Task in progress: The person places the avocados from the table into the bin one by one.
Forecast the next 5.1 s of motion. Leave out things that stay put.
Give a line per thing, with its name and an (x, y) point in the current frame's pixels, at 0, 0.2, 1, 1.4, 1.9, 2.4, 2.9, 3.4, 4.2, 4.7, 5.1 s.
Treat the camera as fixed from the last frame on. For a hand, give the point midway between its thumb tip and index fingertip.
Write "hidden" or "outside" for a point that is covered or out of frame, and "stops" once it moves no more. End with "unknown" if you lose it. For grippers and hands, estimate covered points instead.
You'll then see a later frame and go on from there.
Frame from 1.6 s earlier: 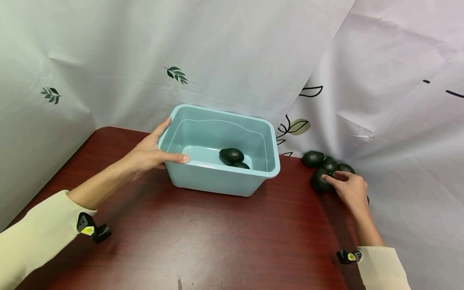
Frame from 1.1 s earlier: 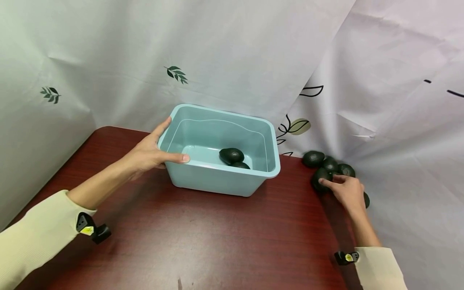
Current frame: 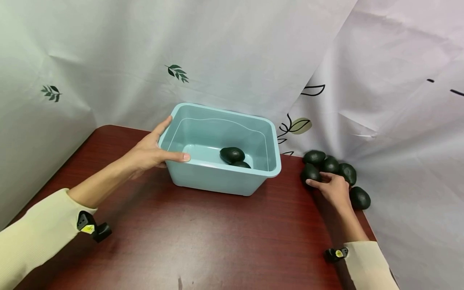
dark green avocado: (311, 175) (309, 174) (307, 170) (308, 168) (307, 160) (305, 153) (303, 147) (300, 141) (296, 129) (294, 122) (290, 119)
right hand: (314, 177) (312, 175) (310, 172) (310, 170) (309, 162) (307, 156) (305, 149) (302, 143) (299, 131) (296, 124) (291, 121)

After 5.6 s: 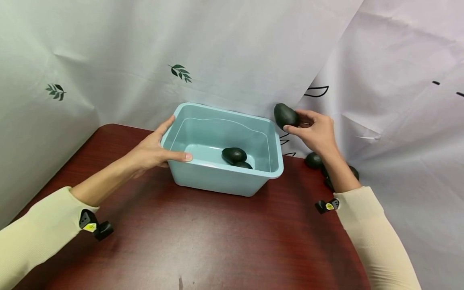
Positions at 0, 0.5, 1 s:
dark green avocado: (286, 117) (277, 116) (271, 118)
right hand: (287, 119) (280, 118) (273, 120)

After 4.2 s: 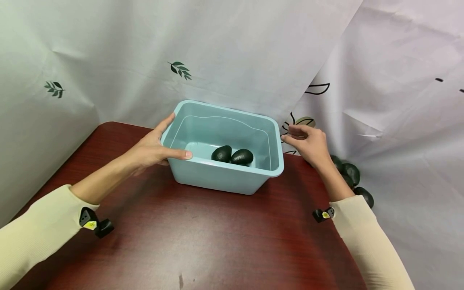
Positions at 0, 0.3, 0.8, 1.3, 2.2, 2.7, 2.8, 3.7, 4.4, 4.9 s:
right hand: (284, 131) (285, 135) (288, 141) (295, 145) (311, 155) (319, 160) (321, 161) (339, 168) (345, 173) (346, 177)

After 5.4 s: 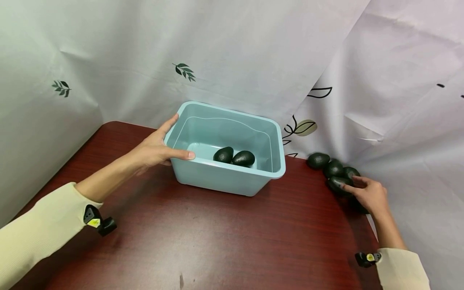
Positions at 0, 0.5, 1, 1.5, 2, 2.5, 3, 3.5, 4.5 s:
dark green avocado: (340, 185) (341, 185) (341, 184) (340, 185) (340, 184) (340, 180) (339, 176) (338, 171) (329, 159)
right hand: (349, 182) (348, 185) (346, 187) (346, 188) (345, 186) (345, 183) (343, 179) (341, 174) (331, 160)

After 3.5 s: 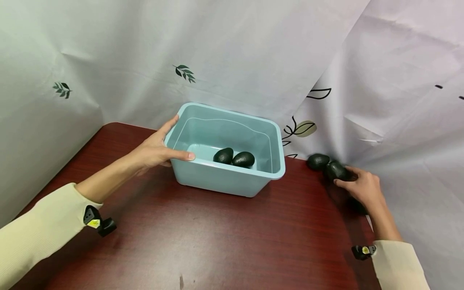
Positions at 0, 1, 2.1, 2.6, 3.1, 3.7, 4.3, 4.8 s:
dark green avocado: (338, 172) (329, 160) (314, 149) (309, 144) (301, 138) (298, 131) (291, 123) (281, 121)
right hand: (341, 174) (330, 161) (317, 150) (311, 144) (304, 139) (300, 132) (292, 123) (282, 122)

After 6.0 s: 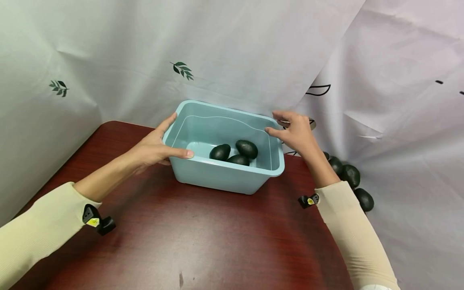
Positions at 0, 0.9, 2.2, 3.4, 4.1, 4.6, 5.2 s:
right hand: (267, 120) (274, 125) (287, 135) (304, 145) (316, 149) (318, 152) (317, 156)

